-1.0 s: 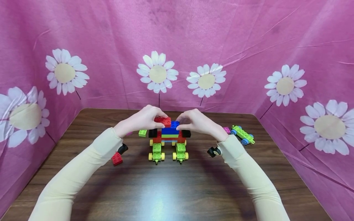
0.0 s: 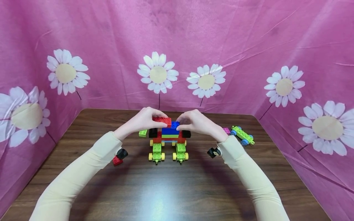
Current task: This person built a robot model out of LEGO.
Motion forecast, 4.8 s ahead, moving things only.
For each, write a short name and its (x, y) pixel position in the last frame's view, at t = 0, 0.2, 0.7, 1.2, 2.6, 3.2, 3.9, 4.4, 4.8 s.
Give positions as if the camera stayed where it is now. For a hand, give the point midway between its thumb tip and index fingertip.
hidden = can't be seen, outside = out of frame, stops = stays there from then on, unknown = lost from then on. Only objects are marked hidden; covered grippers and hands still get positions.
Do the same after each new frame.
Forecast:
long red LEGO brick: hidden hidden hidden hidden (235, 155) (231, 151) (223, 138) (210, 126) (200, 121)
right hand: (179, 127) (180, 127) (181, 127) (202, 123) (237, 157) (234, 154) (224, 140) (211, 127) (199, 122)

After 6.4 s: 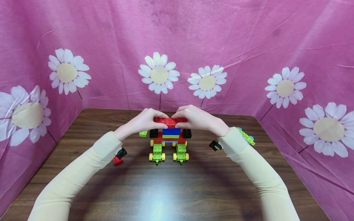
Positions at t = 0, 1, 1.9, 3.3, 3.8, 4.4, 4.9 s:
long red LEGO brick: (118, 160) (118, 160) (118, 160) (118, 160) (114, 155) (117, 155) (123, 142)
left hand: (171, 124) (171, 125) (172, 125) (138, 140) (120, 153) (118, 155) (123, 144)

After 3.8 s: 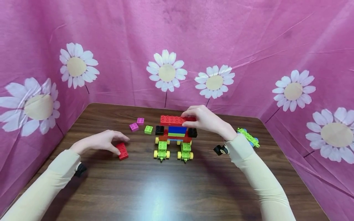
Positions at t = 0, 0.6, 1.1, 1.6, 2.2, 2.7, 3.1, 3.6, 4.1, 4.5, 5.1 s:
long red LEGO brick: (122, 151) (124, 150) (131, 138) (141, 115) (169, 110) (181, 114) stops
left hand: (126, 149) (124, 151) (130, 140) (139, 117) (167, 111) (179, 116) stops
right hand: (185, 123) (185, 123) (188, 123) (190, 124) (191, 124) (192, 124) (193, 124) (189, 119) stops

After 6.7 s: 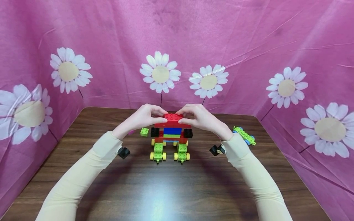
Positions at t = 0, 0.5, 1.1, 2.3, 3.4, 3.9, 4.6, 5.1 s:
pink square LEGO brick: hidden hidden hidden (130, 130) (130, 130) (131, 118) (146, 113) (152, 117)
left hand: (170, 118) (170, 118) (167, 117) (132, 126) (131, 130) (133, 119) (148, 114) (154, 118)

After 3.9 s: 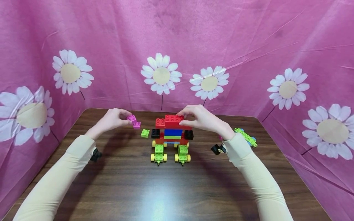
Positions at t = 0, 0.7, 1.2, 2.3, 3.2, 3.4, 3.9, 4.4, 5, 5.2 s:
pink square LEGO brick: (132, 119) (147, 115) (152, 119) (155, 120) stops
left hand: (133, 120) (149, 115) (155, 119) (159, 121) (160, 121) (159, 121) (159, 121) (142, 113) (138, 123) (139, 126)

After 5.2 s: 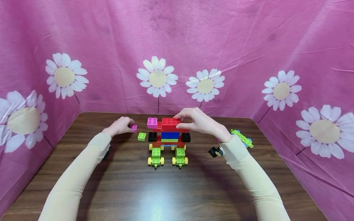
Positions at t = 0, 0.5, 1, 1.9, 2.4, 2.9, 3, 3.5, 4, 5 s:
pink square LEGO brick: (134, 128) (132, 125) (133, 118) (140, 114) (145, 116) (145, 118) stops
left hand: (136, 129) (135, 126) (135, 118) (142, 115) (147, 118) (149, 120) (149, 120) (149, 120) (151, 121) (152, 120)
right hand: (178, 125) (178, 125) (178, 125) (164, 123) (158, 124) stops

